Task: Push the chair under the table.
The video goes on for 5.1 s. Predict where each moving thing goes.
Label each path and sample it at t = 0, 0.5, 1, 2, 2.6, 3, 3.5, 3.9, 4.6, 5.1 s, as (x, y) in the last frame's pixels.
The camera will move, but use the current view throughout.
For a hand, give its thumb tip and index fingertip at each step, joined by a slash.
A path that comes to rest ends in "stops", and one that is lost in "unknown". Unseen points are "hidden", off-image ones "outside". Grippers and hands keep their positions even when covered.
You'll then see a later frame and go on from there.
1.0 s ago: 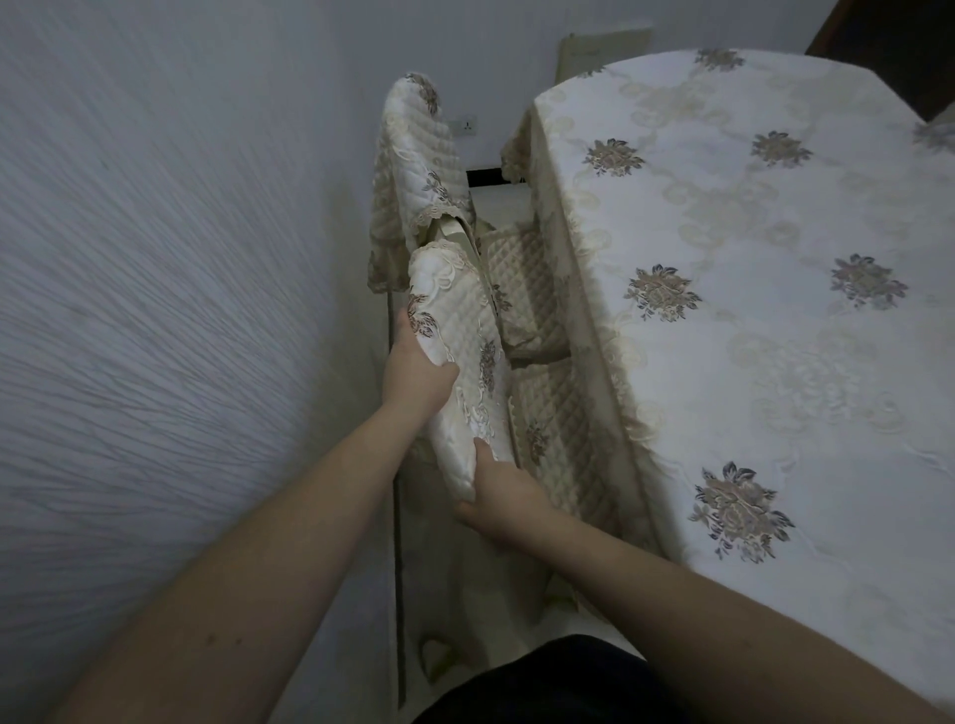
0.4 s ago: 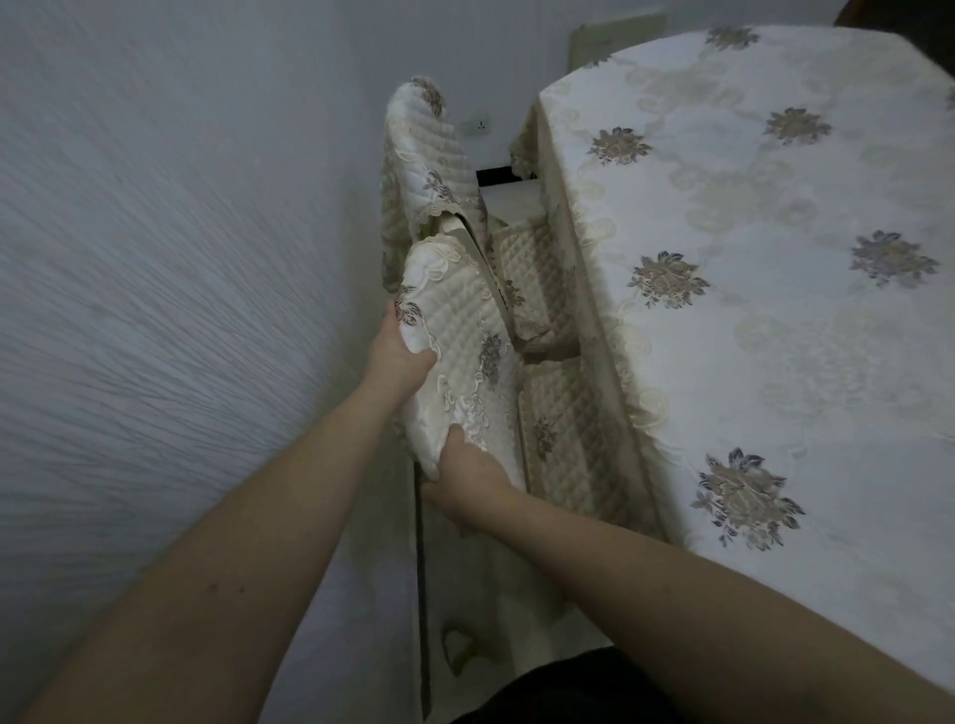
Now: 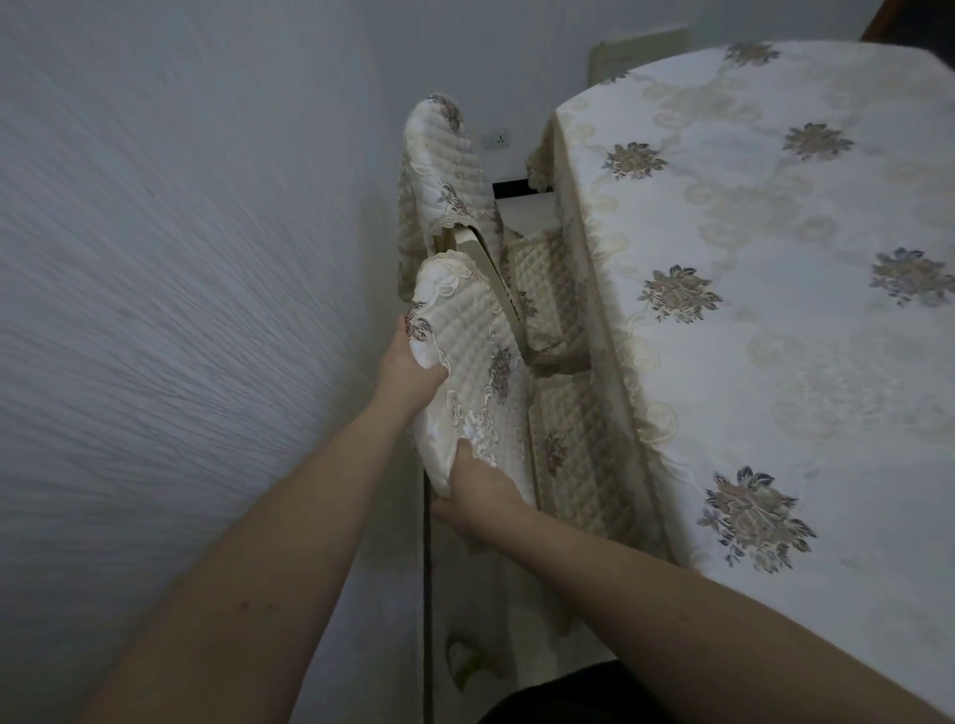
dining chair with quilted cream cover: (486, 394) (482, 400) (481, 407) (531, 462) stops
left hand: (445, 366)/(419, 313) (446, 367)/(415, 319) (468, 428)/(454, 388) outside outside outside outside outside outside outside
right hand: (433, 501)/(467, 432) (435, 510)/(473, 454) (559, 533)/(580, 486) outside outside outside outside outside outside outside

